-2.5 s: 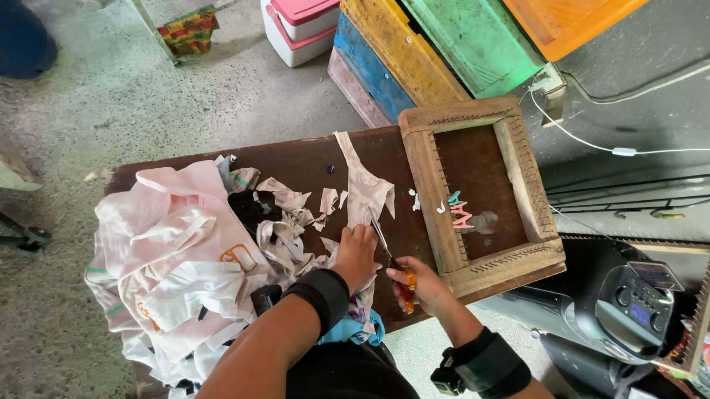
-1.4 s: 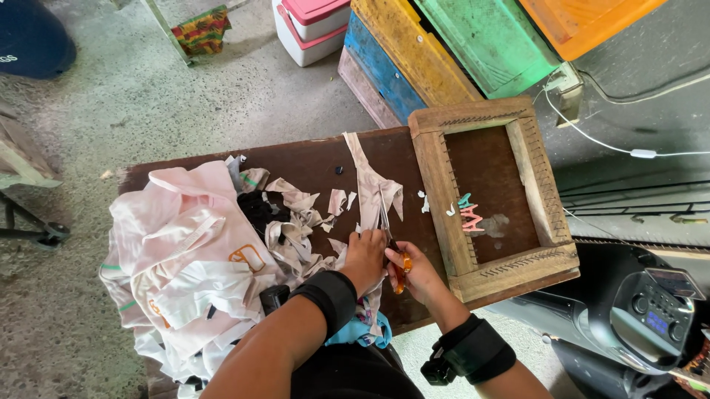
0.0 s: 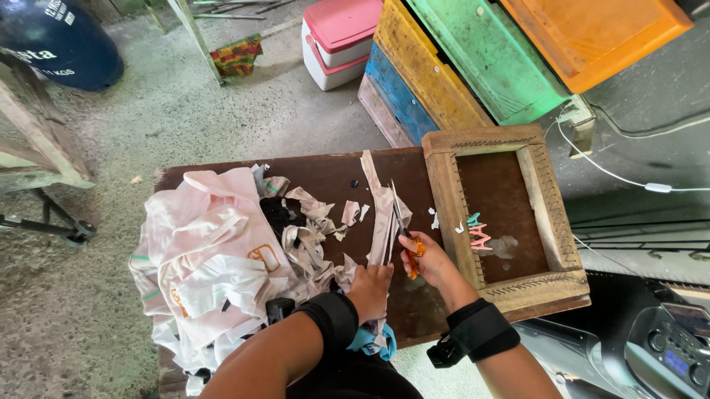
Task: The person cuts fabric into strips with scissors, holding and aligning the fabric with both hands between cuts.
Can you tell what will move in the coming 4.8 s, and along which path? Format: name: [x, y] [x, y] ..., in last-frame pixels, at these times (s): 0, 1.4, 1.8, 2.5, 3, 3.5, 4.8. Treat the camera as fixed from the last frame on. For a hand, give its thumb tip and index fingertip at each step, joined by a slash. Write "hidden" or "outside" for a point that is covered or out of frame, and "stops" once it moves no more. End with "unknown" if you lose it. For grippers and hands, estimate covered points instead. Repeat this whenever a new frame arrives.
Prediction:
orange-handled scissors: [406, 235] [420, 286] [417, 280] [407, 262] [396, 248] [389, 236] [426, 255]
long beige fabric strip: [383, 235] [374, 229] [372, 230] [365, 228] [364, 230] [364, 234] [367, 246]
left hand: [383, 314]/[390, 267] [385, 291]/[384, 252] [382, 290]/[383, 251] [372, 298]/[380, 256] [376, 306]/[382, 258] [375, 301]/[382, 262] [382, 293]/[376, 262]
right hand: [401, 236]/[404, 234] [414, 293]/[415, 284] [417, 288]/[418, 287] [400, 265]/[400, 259] [393, 255]/[393, 248] [388, 244]/[388, 239] [421, 287]/[429, 258]

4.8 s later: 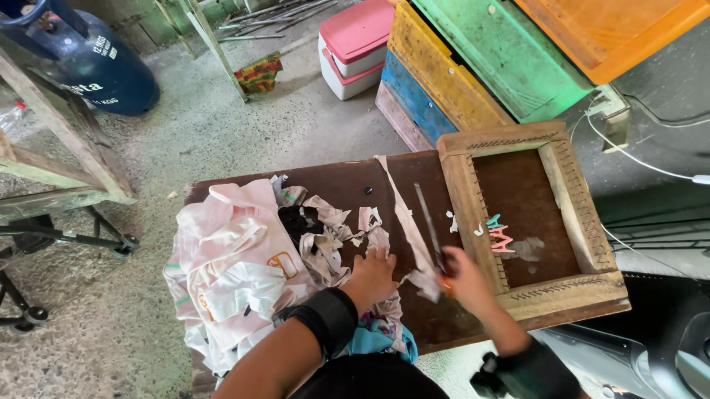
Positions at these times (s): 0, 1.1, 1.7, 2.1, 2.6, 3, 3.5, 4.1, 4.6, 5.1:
orange-handled scissors: [437, 246] [437, 246] [432, 257] [437, 274] stops
long beige fabric strip: [378, 241] [374, 236] [394, 242] [376, 222] [354, 247] [361, 265] [368, 291] [376, 263] [415, 241] [363, 216]
beige fabric offcut: [413, 238] [433, 243] [441, 238] stops
left hand: [396, 286]/[389, 256] [368, 235]/[360, 218] [392, 224]/[389, 212] [365, 221]/[373, 202] [271, 256]/[266, 239] [265, 291]/[260, 279] [355, 296]/[350, 292] [334, 293]/[332, 295] [386, 273]/[392, 266] [246, 240]/[261, 257]
right hand: [434, 278]/[441, 250] [433, 275]/[441, 253] [434, 277]/[436, 248] [395, 255]/[385, 237] [455, 248]/[437, 243] [460, 243]/[453, 239] [365, 276]/[360, 264] [405, 268]/[398, 258] [450, 226]/[444, 211] [481, 223]/[473, 218]

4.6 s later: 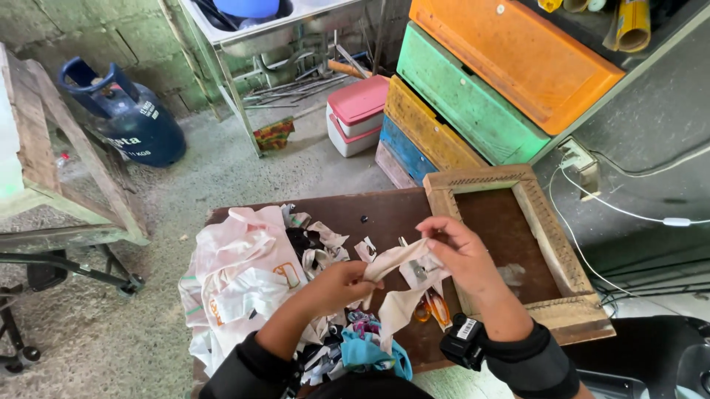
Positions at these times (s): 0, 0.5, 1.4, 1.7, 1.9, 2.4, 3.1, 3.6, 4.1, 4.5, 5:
long beige fabric strip: [397, 262] [352, 237] [371, 268] [353, 280] [365, 282] [373, 270] [374, 272] [375, 277] [362, 264] [359, 254] [364, 248]
left hand: [373, 291]/[379, 287] [253, 252]/[264, 268] [337, 264]/[347, 269] [345, 268]/[349, 274] [333, 269]/[333, 279] [336, 247]/[349, 267] [361, 283]/[365, 279] [361, 264]/[368, 262] [344, 242]/[349, 237] [353, 238]/[356, 232] [368, 247]/[367, 240]
right hand: [426, 247]/[420, 234] [454, 246]/[448, 244] [396, 264]/[388, 233] [364, 290]/[350, 254] [379, 283]/[369, 282] [390, 257]/[375, 261] [395, 270]/[386, 274] [388, 273]/[376, 265] [381, 260]/[370, 254] [366, 240]/[355, 240] [376, 255]/[367, 246]

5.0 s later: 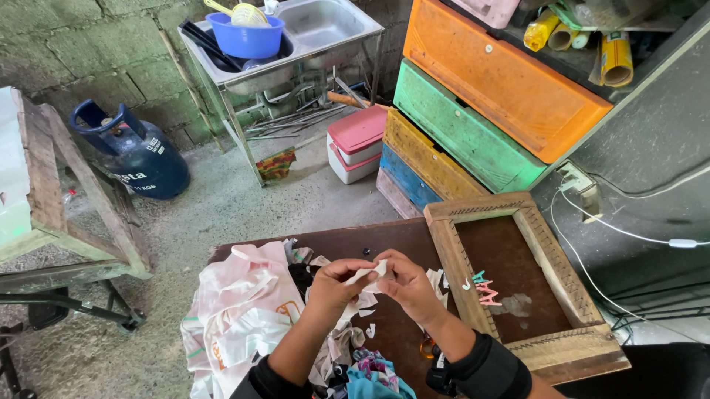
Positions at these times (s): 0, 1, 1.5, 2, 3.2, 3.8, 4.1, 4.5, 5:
long beige fabric strip: [368, 277] [381, 287] [379, 281] [369, 289] [381, 283] [395, 281] [395, 276] [393, 276] [404, 283]
left hand: [372, 276]/[372, 269] [373, 287]/[372, 276] [379, 279]/[374, 277] [358, 272]/[355, 273] [385, 291]/[384, 280] [393, 295]/[387, 287] [393, 291]/[387, 290] [389, 284]/[388, 273] [391, 287]/[393, 278]
right hand: [380, 285]/[371, 276] [394, 280]/[394, 266] [380, 294]/[384, 275] [380, 294]/[379, 287] [385, 302]/[384, 293] [398, 292]/[402, 289] [402, 285]/[405, 286] [398, 283]/[401, 279] [408, 286]/[406, 284]

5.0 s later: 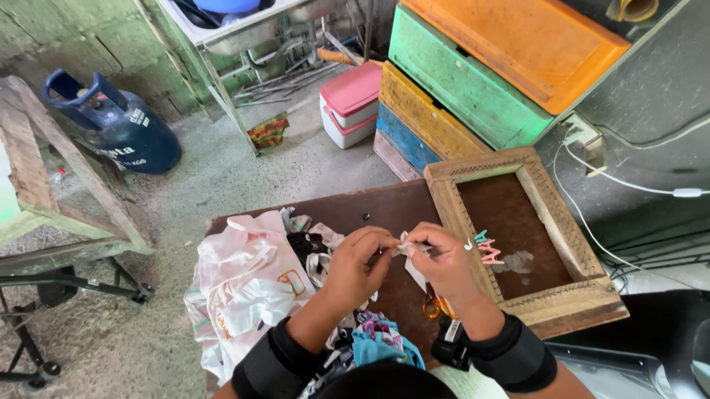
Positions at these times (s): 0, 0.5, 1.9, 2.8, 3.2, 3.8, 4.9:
orange-handled scissors: [433, 297] [433, 297] [433, 297] [433, 297] [433, 297] [429, 275] [403, 278]
long beige fabric strip: [405, 247] [408, 248] [384, 264] [392, 299] [393, 275] [373, 262] [366, 264]
left hand: [391, 252]/[393, 243] [397, 254]/[401, 240] [362, 250]/[352, 252] [353, 294]/[326, 298] [396, 296]/[389, 291] [376, 278]/[368, 271] [355, 270]/[360, 277]
right hand: [409, 250]/[407, 249] [416, 243]/[410, 238] [413, 276]/[422, 278] [423, 310]/[439, 313] [404, 293]/[404, 291] [435, 306]/[441, 287] [432, 323]/[423, 271]

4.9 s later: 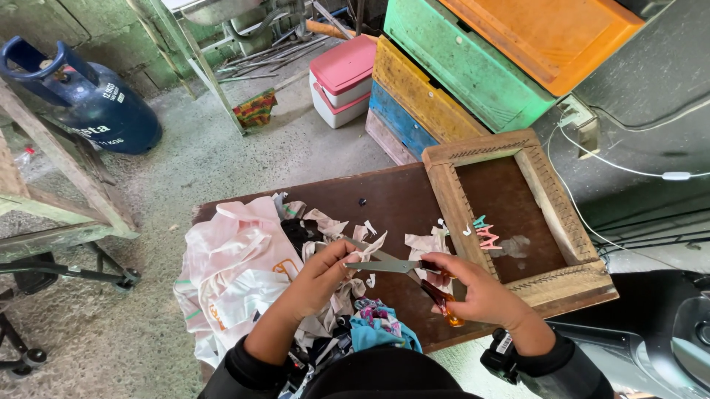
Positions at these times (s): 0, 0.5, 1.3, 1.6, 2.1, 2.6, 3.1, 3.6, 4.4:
orange-handled scissors: [415, 273] [407, 279] [401, 283] [398, 280] [398, 282] [401, 281] [397, 288] [406, 245] [412, 232]
long beige fabric strip: [366, 252] [359, 258] [357, 261] [356, 262] [355, 261] [356, 264] [352, 269] [355, 269] [374, 271]
left hand: [355, 258]/[360, 264] [356, 261]/[358, 269] [353, 262]/[352, 273] [350, 262]/[352, 270] [352, 263]/[355, 233] [356, 264]/[367, 260] [356, 273]/[368, 268] [355, 263]/[364, 235] [385, 276]/[377, 271]
right hand: [433, 310]/[424, 258] [434, 314]/[407, 276] [426, 319]/[405, 276] [421, 324]/[399, 273] [426, 321]/[399, 279] [424, 324]/[396, 274] [435, 328]/[398, 285] [415, 302]/[401, 253] [389, 266]/[391, 223]

